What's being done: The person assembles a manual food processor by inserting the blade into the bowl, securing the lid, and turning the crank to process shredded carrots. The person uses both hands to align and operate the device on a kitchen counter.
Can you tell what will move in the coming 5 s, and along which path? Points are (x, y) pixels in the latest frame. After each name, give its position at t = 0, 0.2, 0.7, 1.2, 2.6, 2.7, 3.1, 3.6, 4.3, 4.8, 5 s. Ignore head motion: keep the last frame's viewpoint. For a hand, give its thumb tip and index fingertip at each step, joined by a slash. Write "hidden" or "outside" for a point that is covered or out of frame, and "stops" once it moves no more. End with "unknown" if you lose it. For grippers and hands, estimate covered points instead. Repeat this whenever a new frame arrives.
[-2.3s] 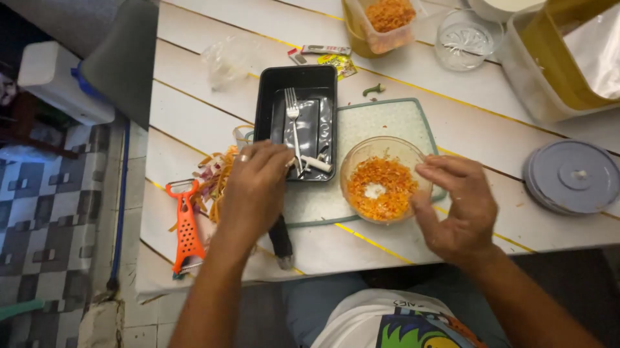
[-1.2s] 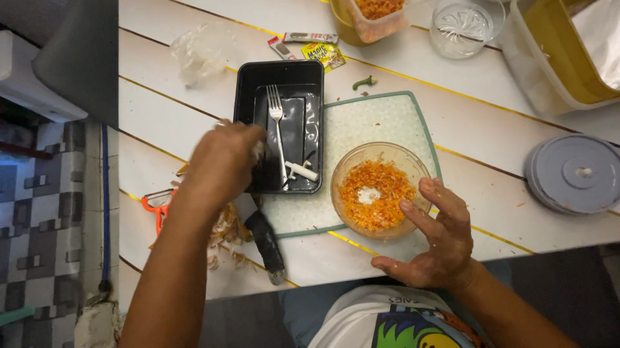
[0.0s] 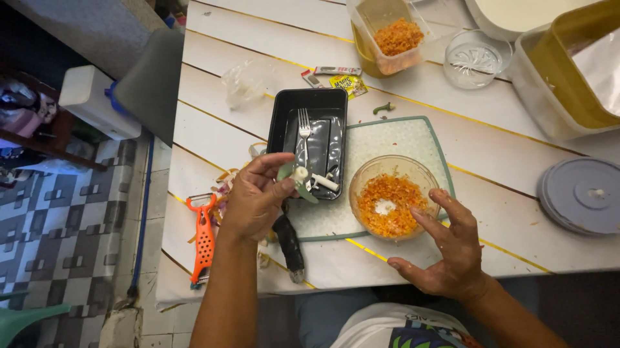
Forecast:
white chopper blade with curved metal knives: (299, 178) (309, 184) (393, 196) hidden hidden hidden (390, 196) (379, 189) (363, 184) stops
left hand: (294, 180)/(290, 158) (307, 187)/(304, 160) (386, 199)/(393, 178) (381, 206)/(398, 194) (379, 199)/(398, 187) (378, 196)/(395, 183) (371, 195)/(380, 177) (372, 192)/(369, 175) (357, 182)/(345, 164) stops
right hand: (392, 258)/(417, 213) (394, 258)/(420, 214) (396, 252)/(423, 216) (396, 254)/(424, 219) (395, 253)/(420, 218) (396, 253)/(419, 220) (402, 259)/(417, 218) (388, 257)/(401, 225) (390, 258)/(385, 220) stops

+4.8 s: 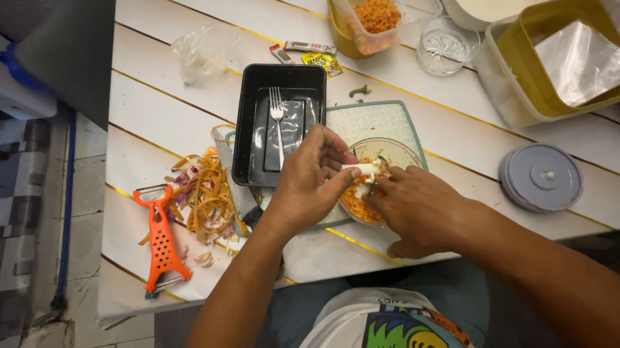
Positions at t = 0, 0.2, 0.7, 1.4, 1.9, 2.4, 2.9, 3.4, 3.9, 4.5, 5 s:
white chopper blade with curved metal knives: (365, 171) (367, 171) (368, 171) (370, 170) (367, 172) (378, 177) (381, 174) (377, 172) (374, 170) stops
left hand: (357, 170)/(344, 151) (358, 172)/(345, 150) (360, 171)/(347, 152) (362, 171)/(351, 152) (362, 172)/(351, 152) (368, 180)/(362, 166) (374, 173)/(362, 159) (364, 171)/(343, 153) (361, 170)/(342, 152) (360, 169)/(342, 151) (356, 171)/(338, 152)
right hand: (390, 248)/(378, 207) (390, 247)/(381, 210) (390, 250)/(387, 210) (386, 245)/(387, 210) (393, 248)/(381, 205) (402, 249)/(399, 222) (400, 259)/(388, 219) (393, 254)/(380, 208) (404, 266)/(358, 190) (398, 260)/(360, 191) (391, 251)/(382, 207)

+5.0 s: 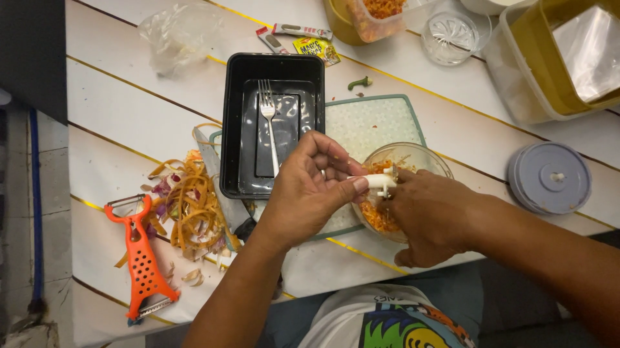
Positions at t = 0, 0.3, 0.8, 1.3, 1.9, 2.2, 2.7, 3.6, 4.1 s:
white chopper blade with curved metal knives: (381, 182) (385, 182) (404, 190) (391, 177) (401, 176) (422, 171) (408, 194) (429, 184) (425, 189)
left hand: (363, 183)/(342, 160) (368, 182)/(346, 161) (390, 190)/(372, 168) (378, 177)/(356, 156) (389, 176)/(365, 153) (407, 171)/(387, 145) (401, 190)/(392, 168) (362, 134)/(361, 117) (328, 152)/(334, 154)
right hand: (397, 263)/(386, 213) (392, 263)/(403, 222) (416, 288)/(396, 235) (407, 214)/(414, 221) (420, 213)/(408, 206) (423, 211)/(427, 198) (446, 205)/(459, 174) (433, 187)/(449, 166) (428, 195)/(446, 173)

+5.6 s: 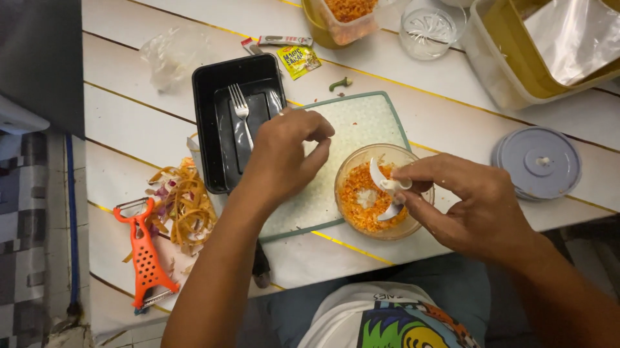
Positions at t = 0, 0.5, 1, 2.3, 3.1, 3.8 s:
left hand: (323, 142)/(326, 142) (345, 187)/(359, 190) (380, 194)/(395, 177) (359, 191)/(366, 194) (363, 197)/(365, 201) (367, 197)/(366, 202)
right hand: (398, 194)/(396, 177) (400, 194)/(398, 177) (403, 191)/(391, 162) (417, 194)/(417, 147) (416, 194)/(416, 154) (419, 195)/(420, 154)

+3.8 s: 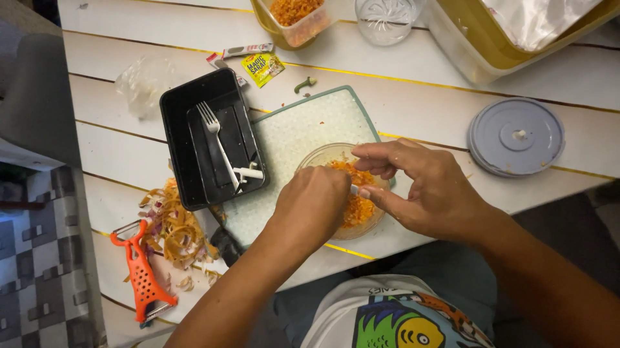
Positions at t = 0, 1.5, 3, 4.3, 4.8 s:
white chopper blade with curved metal knives: (355, 190) hidden hidden (310, 200) (307, 200)
left hand: (330, 195)/(331, 201) (315, 206)/(327, 211) (317, 203)/(320, 210) (298, 207)/(300, 202) (307, 209)/(298, 199)
right hand: (361, 191)/(353, 151) (369, 173)/(361, 164) (343, 192)/(337, 190) (343, 203)/(347, 206) (340, 205)/(346, 203)

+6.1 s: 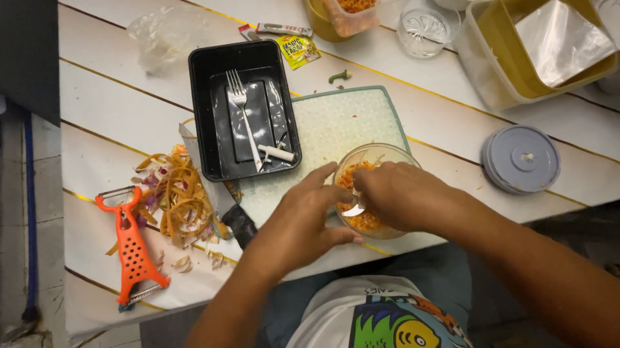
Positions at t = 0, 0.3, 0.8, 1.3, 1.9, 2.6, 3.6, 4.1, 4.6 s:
white chopper blade with curved metal knives: (356, 204) (357, 206) (361, 204) (364, 203) (362, 167) (378, 173) hidden hidden hidden
clear round chopper bowl of shredded carrot: (378, 190) (381, 193) (383, 197) (385, 200) (382, 152) (393, 151) stops
left hand: (357, 243)/(353, 200) (368, 246)/(357, 206) (377, 251)/(364, 208) (382, 256)/(363, 210) (383, 217)/(360, 149) (347, 162)/(357, 132) (317, 121)/(369, 126) (425, 188)/(422, 140) (451, 182)/(424, 144)
right hand: (369, 206)/(369, 197) (372, 209)/(373, 200) (376, 215)/(377, 202) (376, 202)/(381, 202) (390, 171)/(376, 170) (425, 96)/(373, 122) (427, 195)/(412, 128) (391, 144)/(387, 143) (407, 140)/(412, 99)

